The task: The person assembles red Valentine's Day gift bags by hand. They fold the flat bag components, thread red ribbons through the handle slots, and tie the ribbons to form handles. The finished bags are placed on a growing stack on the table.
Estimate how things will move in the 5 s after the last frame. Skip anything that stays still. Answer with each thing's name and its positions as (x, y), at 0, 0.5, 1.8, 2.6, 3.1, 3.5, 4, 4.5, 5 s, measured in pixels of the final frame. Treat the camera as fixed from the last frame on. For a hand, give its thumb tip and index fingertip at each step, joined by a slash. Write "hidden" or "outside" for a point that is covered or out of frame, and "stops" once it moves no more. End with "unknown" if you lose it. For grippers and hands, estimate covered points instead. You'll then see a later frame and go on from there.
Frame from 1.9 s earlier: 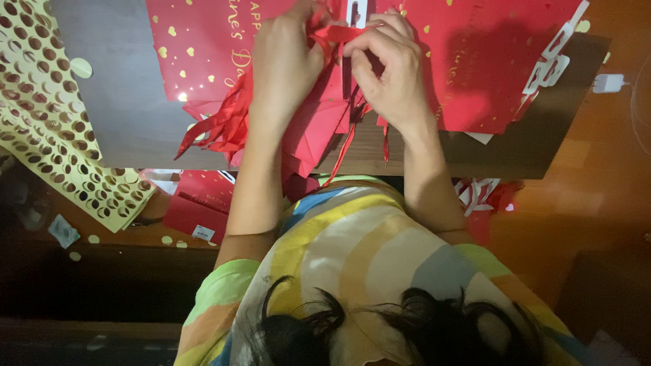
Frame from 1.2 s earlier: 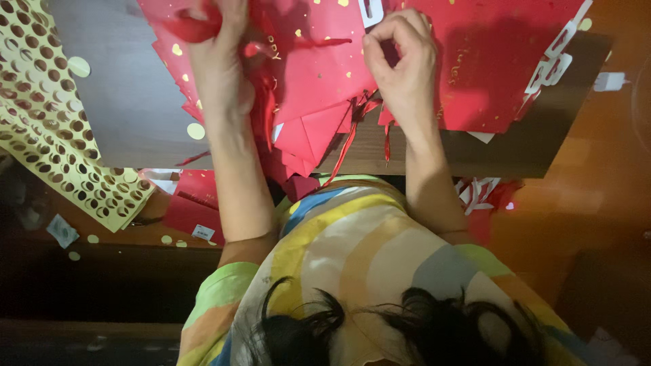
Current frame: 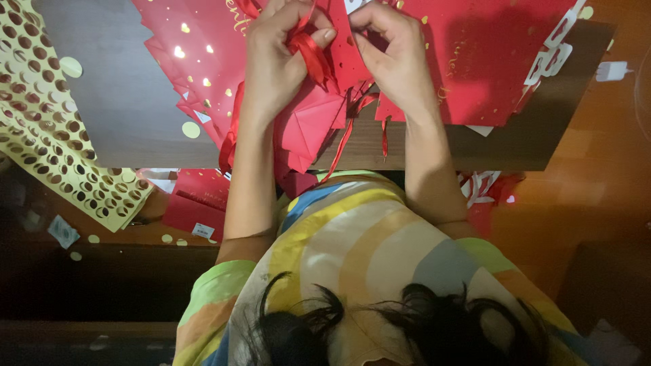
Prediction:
red Valentine's gift bag: (254, 36) (250, 37) (247, 35) (247, 38) (247, 37) (248, 36) (246, 34) (270, 28) (255, 29)
bunch of red ribbons: (303, 56) (304, 56) (307, 59) (304, 59) (304, 57) (304, 57) (305, 53) (285, 34) (294, 29)
left hand: (332, 34)/(319, 22) (330, 33)/(320, 28) (332, 39)/(323, 28) (320, 34)/(313, 32) (312, 32)/(308, 30) (311, 31)/(311, 28) (305, 30)/(313, 13) (297, 6)/outside outside
right hand: (352, 34)/(348, 26) (347, 29)/(356, 22) (352, 28)/(356, 24) (349, 33)/(353, 25) (347, 36)/(350, 31) (346, 37)/(346, 31) (348, 33)/(346, 25) (348, 12)/outside (365, 15)/outside

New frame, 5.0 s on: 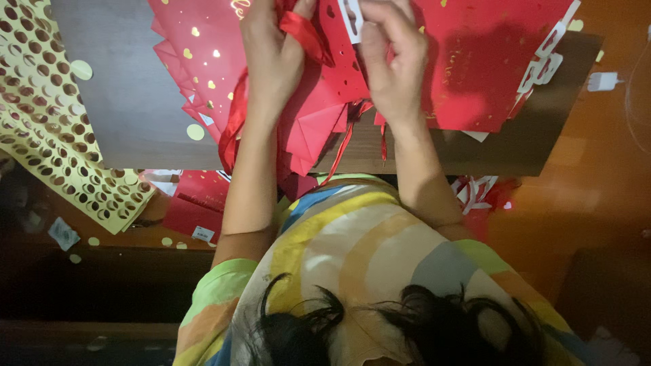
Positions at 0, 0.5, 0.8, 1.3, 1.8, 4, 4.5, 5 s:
red Valentine's gift bag: (259, 36) (257, 41) (255, 41) (264, 44) (266, 44) (316, 66) (302, 79) (302, 54)
bunch of red ribbons: (297, 36) (300, 50) (303, 50) (302, 67) (303, 59) (284, 53) (297, 62) (320, 45)
left hand: outside (318, 16)/(315, 10) (321, 13)/(315, 5) (324, 27)/(311, 12) (321, 14)/(311, 14) (285, 10)/(281, 2) (307, 26)/outside (337, 2)/(323, 13)
right hand: (365, 23)/(358, 5) (340, 17)/(336, 3) (339, 7)/outside (352, 6)/(354, 2) (351, 5)/(349, 4) unknown

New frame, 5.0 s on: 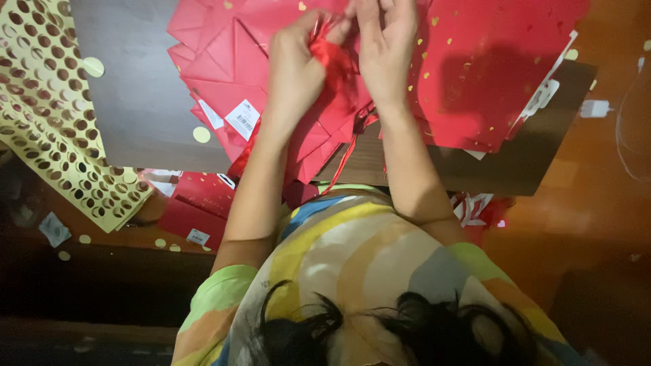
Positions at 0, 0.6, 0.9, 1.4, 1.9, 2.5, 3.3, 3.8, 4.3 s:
red Valentine's gift bag: (310, 66) (294, 59) (305, 60) (305, 72) (304, 67) (291, 64) (311, 67) (312, 68) (319, 72)
bunch of red ribbons: (328, 59) (337, 64) (300, 58) (316, 55) (322, 60) (322, 65) (311, 103) (306, 88) (304, 50)
left hand: (347, 20)/(333, 29) (356, 47)/(353, 36) (327, 20)/(326, 13) (307, 40)/(312, 19) (340, 30)/(335, 19) (329, 50)/(333, 43) (339, 46)/(337, 28) (335, 64)/(320, 74) (325, 20)/(308, 20)
right hand: outside outside/(344, 8) (333, 38)/(344, 9) (341, 35)/(359, 10) (387, 30)/(386, 23) (387, 44)/(378, 37) (378, 20)/(391, 33) (390, 17)/(399, 42) (379, 40)/(380, 26)

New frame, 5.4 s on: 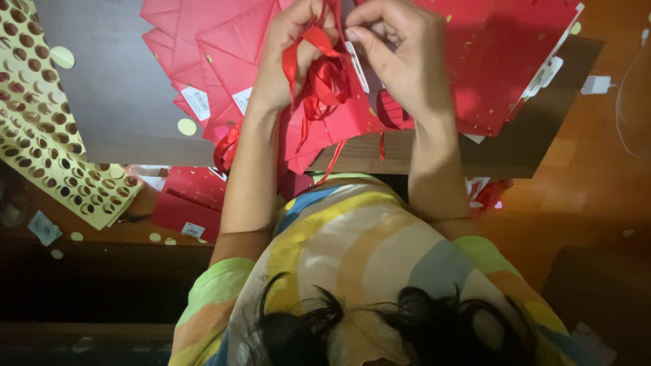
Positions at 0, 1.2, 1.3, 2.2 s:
red Valentine's gift bag: (285, 66) (354, 20) (291, 66) (255, 54)
bunch of red ribbons: (313, 71) (187, 141) (168, 167) (321, 33)
left hand: (331, 36)/(328, 39) (172, 117)/(172, 111) (171, 161)/(167, 150) (317, 19)/(314, 1)
right hand: (353, 31)/(355, 25) (482, 71)/(476, 75) (435, 125)/(437, 130) (361, 49)/(370, 16)

